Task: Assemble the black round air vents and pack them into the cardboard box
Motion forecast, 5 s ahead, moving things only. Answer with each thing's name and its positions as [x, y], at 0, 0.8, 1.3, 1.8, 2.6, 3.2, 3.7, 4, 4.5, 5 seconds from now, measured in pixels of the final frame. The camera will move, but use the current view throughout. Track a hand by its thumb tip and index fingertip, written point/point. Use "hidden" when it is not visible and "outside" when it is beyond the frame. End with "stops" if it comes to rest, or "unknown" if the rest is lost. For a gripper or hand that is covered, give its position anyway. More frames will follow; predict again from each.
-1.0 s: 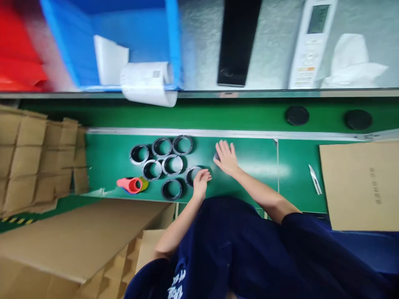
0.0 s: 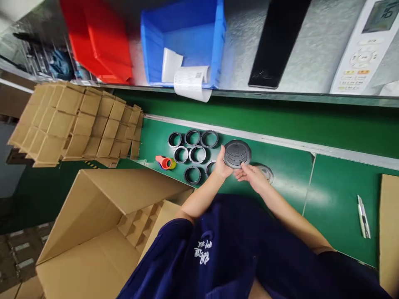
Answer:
black round louvered air vent: [237, 154] [220, 179] [213, 171] [229, 174] [239, 174] [242, 179] stops
black round louvered air vent: hidden hidden hidden hidden hidden [257, 158] [232, 205] [231, 207] [230, 185] [246, 164]
black plastic ring: [210, 139] [210, 139] [210, 139] [210, 139] [210, 139] [210, 139] [210, 139] [210, 139] [210, 139] [220, 139]
right hand: [243, 162]/[240, 169] [227, 184]/[219, 171] [211, 186]/[209, 164] [225, 183]/[226, 164] unknown

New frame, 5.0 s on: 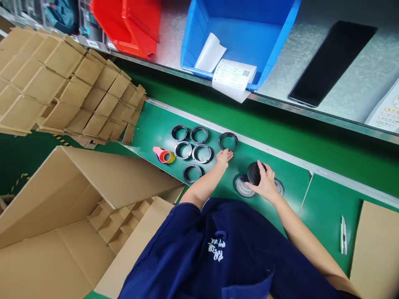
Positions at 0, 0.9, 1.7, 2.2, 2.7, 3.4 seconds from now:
black round louvered air vent: [256, 173] [242, 155] [256, 172] stops
black round louvered air vent: hidden hidden hidden hidden outside [270, 208]
right hand: [245, 183]/[258, 162] [233, 157]/[238, 145] outside unknown

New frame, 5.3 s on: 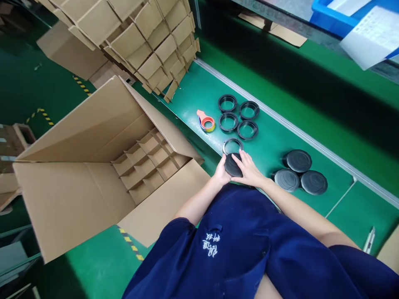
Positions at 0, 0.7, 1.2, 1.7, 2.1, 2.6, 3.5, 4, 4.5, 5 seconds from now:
black round louvered air vent: [314, 183] [314, 183] [314, 183] [314, 183] [314, 183] [314, 183] [314, 183] [311, 181] [268, 179] [152, 141]
black round louvered air vent: [286, 180] [286, 180] [295, 190] [245, 182] [142, 167] [138, 156] [135, 155] stops
black round louvered air vent: [299, 161] [299, 161] [299, 161] [299, 161] [299, 161] [299, 161] [299, 161] [301, 163] [237, 186] [142, 150]
black round louvered air vent: [234, 165] [230, 147] [251, 156] [194, 180] [122, 171] [124, 168] stops
right hand: [230, 178]/[231, 157] [220, 148]/[222, 136] [282, 191]/[288, 174] [237, 190]/[231, 168] [144, 176]/[137, 159] [138, 162]/[136, 151] [200, 179]/[199, 177] [296, 180]/[320, 170] [266, 185]/[271, 160] [155, 149]/[157, 130]

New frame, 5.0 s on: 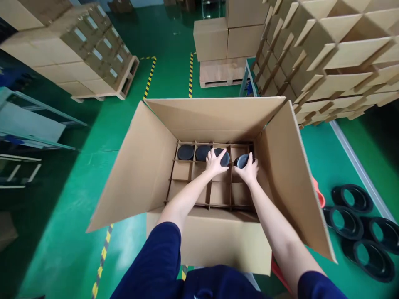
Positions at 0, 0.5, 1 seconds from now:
black round louvered air vent: [244, 162] [240, 152] [238, 152]
left hand: [227, 168]/[225, 150] [229, 159]/[229, 150] [225, 159]/[225, 152]
right hand: [235, 167]/[251, 153] [235, 155]/[240, 148] [233, 156]/[237, 149]

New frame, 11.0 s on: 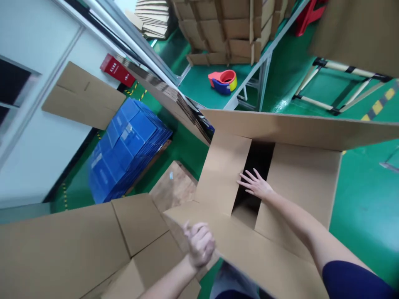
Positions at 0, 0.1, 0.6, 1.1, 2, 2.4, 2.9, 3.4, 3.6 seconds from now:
plain folding cardboard box: [262, 195] [265, 192] [270, 186] [269, 184] [269, 183] [267, 175] [277, 183] [280, 182] [276, 178]
left hand: [210, 241]/[214, 243] [230, 231]/[228, 240] [258, 182]/[256, 186] [243, 190]/[241, 182] [251, 165]/[245, 153] [249, 162]/[244, 150] [249, 164]/[245, 151] [261, 177]/[252, 166] [260, 178]/[253, 168]
right hand: [244, 191]/[237, 182] [252, 185]/[244, 176] [307, 143]/[320, 137] [272, 197]/[280, 180] [369, 211]/[349, 217] [350, 215]/[366, 214] [282, 186]/[286, 171] [282, 185]/[283, 170] [272, 170]/[270, 156]

